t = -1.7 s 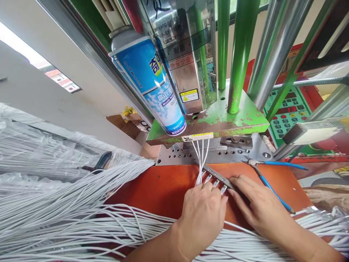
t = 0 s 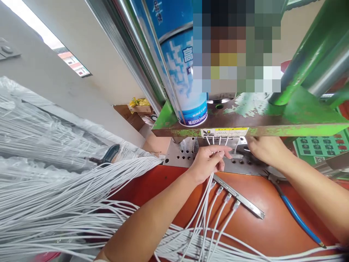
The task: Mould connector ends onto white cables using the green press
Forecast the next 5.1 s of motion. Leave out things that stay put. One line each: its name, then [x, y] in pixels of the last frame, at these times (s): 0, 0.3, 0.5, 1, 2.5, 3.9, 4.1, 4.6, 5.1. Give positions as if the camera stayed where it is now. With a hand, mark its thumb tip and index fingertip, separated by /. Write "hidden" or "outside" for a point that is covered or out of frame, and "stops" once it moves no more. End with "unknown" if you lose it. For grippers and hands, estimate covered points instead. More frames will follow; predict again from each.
white cable bunch with moulded ends: [212, 169] [216, 165] [213, 165] [227, 206] [183, 220] [229, 228] [223, 228] [227, 235] outside
left hand: [228, 153]/[233, 151] [228, 153]/[228, 151] [226, 149]/[218, 147] [249, 205]/[250, 206] [203, 217]/[202, 216] [234, 238]/[265, 235] [225, 231]/[252, 229] [237, 248]/[267, 249] outside

